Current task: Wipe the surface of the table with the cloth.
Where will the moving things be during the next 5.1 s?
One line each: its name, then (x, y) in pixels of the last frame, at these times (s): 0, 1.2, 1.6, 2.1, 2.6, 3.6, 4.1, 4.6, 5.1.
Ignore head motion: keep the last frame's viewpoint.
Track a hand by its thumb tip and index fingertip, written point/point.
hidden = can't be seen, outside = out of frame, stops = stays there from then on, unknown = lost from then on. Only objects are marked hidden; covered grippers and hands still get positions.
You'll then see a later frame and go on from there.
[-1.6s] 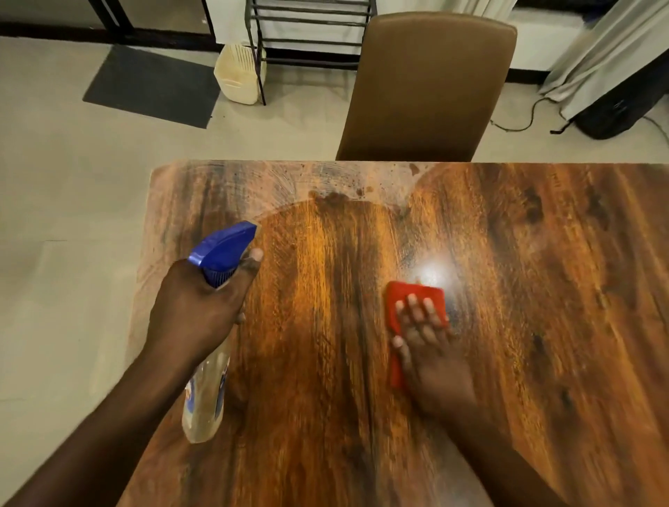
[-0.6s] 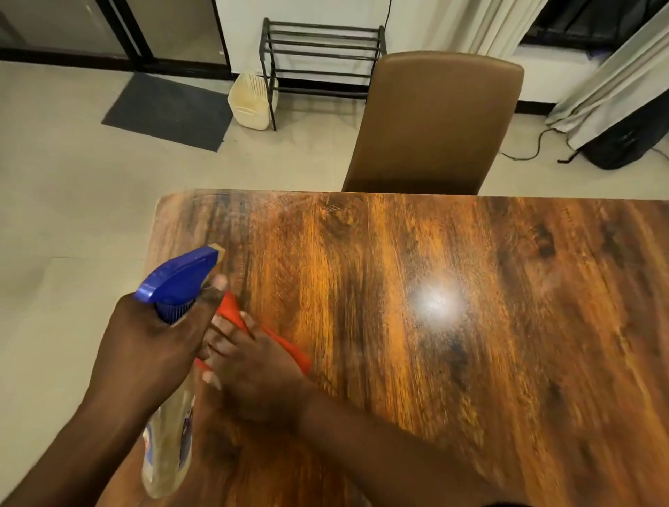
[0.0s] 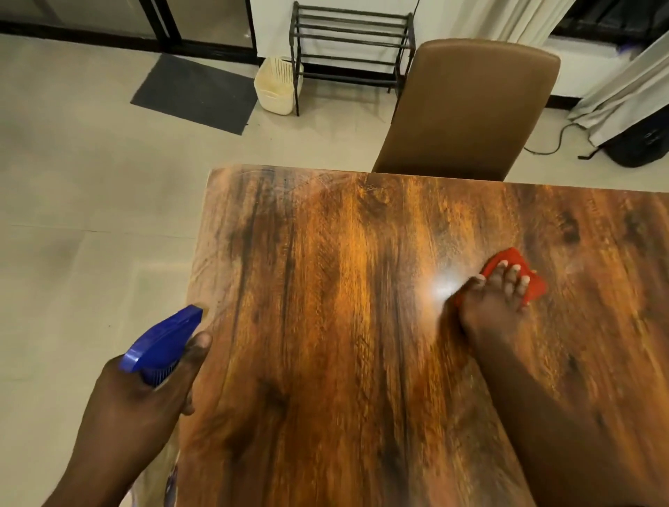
clear spray bottle with blue trigger head: (159, 402) (64, 369) (57, 365) (66, 375) (62, 401) outside outside outside outside
red cloth: (507, 280) (369, 188) (207, 242) (308, 366) (235, 168) (318, 432) (215, 379) outside outside
left hand: (196, 335)/(190, 337) (98, 322)/(116, 329) (88, 299)/(107, 335) (102, 321)/(115, 352) (105, 357)/(96, 382) (19, 488)/(46, 502) outside outside outside
right hand: (478, 279)/(502, 265) (343, 188)/(365, 172) (186, 268)/(183, 232) (297, 393)/(297, 352) (214, 179)/(229, 154) (309, 468)/(311, 416) (177, 410)/(191, 359) outside outside

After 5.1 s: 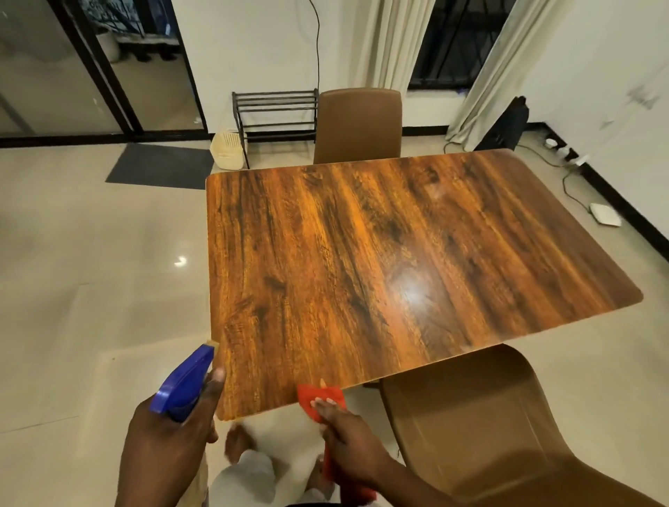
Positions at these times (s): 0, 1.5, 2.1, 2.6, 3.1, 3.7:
clear spray bottle with blue trigger head: (186, 418) (393, 222) (391, 205) (345, 237) (290, 276) (97, 423)
red cloth: (329, 423) (474, 227) (377, 234) (465, 231) (302, 316) (238, 436)
left hand: (217, 368)/(209, 393) (419, 199)/(400, 218) (406, 184)/(392, 193) unknown
right hand: (321, 424)/(312, 399) (464, 217)/(476, 213) (367, 246)/(363, 229) (454, 223)/(464, 218) (283, 337)/(278, 310) (230, 407)/(227, 390)

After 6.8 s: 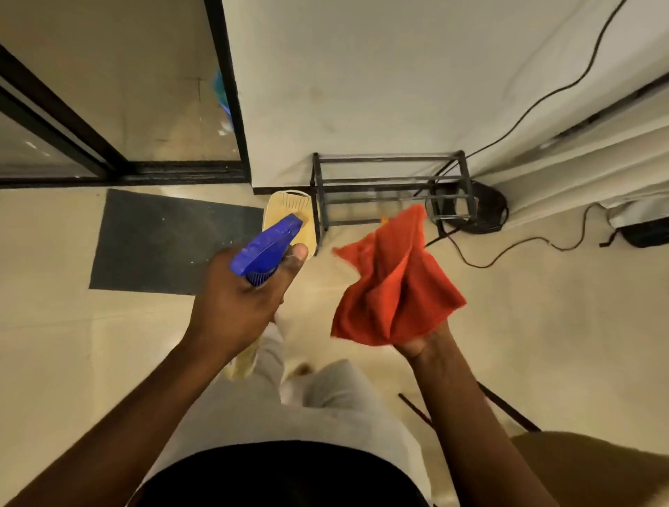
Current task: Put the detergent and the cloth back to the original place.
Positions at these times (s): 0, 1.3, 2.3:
clear spray bottle with blue trigger head: (256, 290) (294, 208) (298, 234)
red cloth: (395, 282) (352, 195) (352, 195)
left hand: (295, 249)/(282, 269) (305, 202)/(297, 199) (291, 250)/(287, 218)
right hand: (371, 231)/(371, 231) (352, 210)/(358, 196) (338, 262)/(338, 252)

